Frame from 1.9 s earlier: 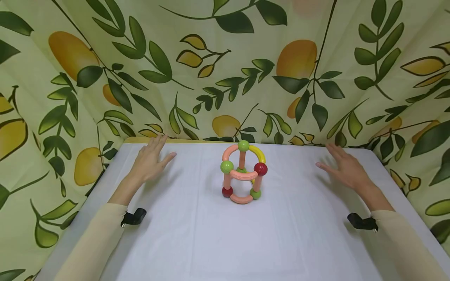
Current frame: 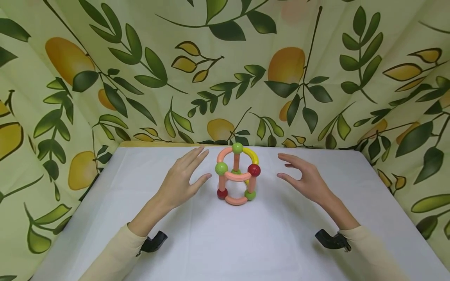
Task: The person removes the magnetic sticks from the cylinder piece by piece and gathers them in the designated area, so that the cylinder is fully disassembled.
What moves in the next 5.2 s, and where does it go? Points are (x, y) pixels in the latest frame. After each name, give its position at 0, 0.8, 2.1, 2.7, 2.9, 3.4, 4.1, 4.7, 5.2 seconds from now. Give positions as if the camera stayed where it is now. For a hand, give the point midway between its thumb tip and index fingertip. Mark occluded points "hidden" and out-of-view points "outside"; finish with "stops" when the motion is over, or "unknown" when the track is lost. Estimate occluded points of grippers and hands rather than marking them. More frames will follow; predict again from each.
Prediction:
left hand: (211, 164) (227, 175) (242, 181) (242, 181) (241, 181) (242, 180) (241, 180) (237, 181) (235, 182)
right hand: (282, 168) (266, 172) (256, 175) stops

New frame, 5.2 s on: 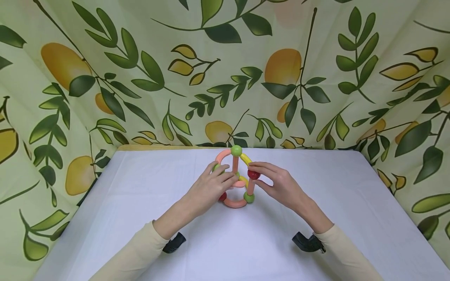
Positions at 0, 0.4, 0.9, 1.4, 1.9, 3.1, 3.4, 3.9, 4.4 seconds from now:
pink curved magnetic stick: (236, 184) (236, 184) (236, 185) (236, 186) (235, 186) (233, 188) (232, 187) (231, 186) (226, 187)
left hand: (233, 184) (234, 185) (235, 186) (233, 187) (233, 187) (237, 187) (237, 174) (226, 162) (227, 165)
right hand: (254, 179) (253, 176) (257, 165) (258, 156) (254, 159) stops

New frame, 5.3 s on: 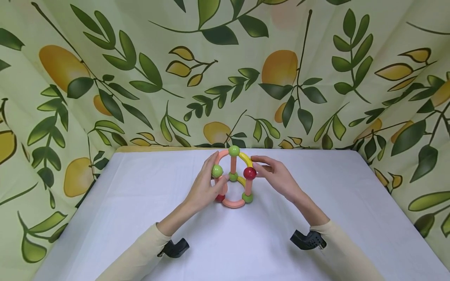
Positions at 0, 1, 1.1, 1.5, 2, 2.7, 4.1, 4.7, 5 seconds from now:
pink curved magnetic stick: (224, 188) (224, 186) (224, 186) (225, 186) (233, 186) (234, 186) (241, 184) (247, 184) (248, 183)
green magnetic ball: (217, 171) (216, 171) (216, 171) (217, 171) (223, 174) (224, 174) (229, 175) (237, 175) (238, 175)
left hand: (225, 164) (223, 166) (223, 166) (223, 167) (226, 171) (219, 156) (227, 148) stops
right hand: (255, 163) (247, 191) (247, 191) (248, 190) (253, 187) (254, 186) (255, 181) (255, 176) (254, 174)

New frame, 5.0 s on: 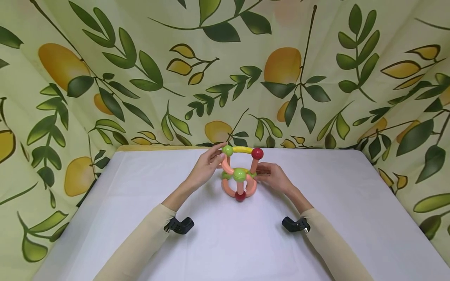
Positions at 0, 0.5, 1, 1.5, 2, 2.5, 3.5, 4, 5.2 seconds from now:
pink curved magnetic stick: (250, 183) (250, 183) (250, 183) (250, 182) (250, 181) (253, 178) (284, 176) stops
left hand: (227, 149) (227, 149) (233, 164) (245, 178) stops
right hand: (256, 174) (263, 171) (266, 173) (251, 179) (249, 179) (253, 177) (282, 170) (283, 171) (286, 165)

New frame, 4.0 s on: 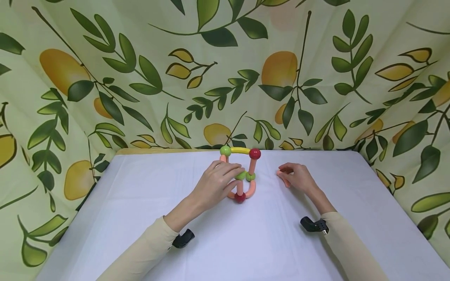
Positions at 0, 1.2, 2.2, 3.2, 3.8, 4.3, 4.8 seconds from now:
left hand: (244, 178) (235, 166) (225, 163) (228, 164) stops
right hand: (282, 172) (284, 167) (252, 172) (240, 178) (241, 175) (242, 174) (244, 171)

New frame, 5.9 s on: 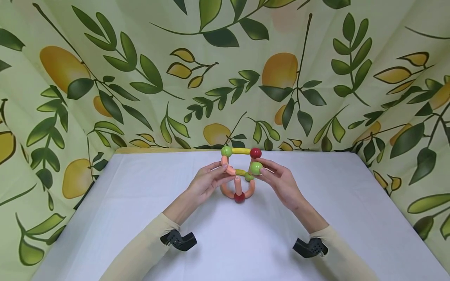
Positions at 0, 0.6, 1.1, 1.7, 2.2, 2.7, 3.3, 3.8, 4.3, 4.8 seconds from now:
green magnetic ball: (256, 168) (290, 175) (303, 181) stops
left hand: (229, 164) (229, 164) (228, 164) (227, 165) (226, 167) (225, 168) (217, 178) (228, 193) (238, 200) (241, 199)
right hand: (261, 165) (294, 172) (306, 179) (305, 180) (305, 181) (307, 180) (305, 175) (281, 179) (254, 182) (240, 186)

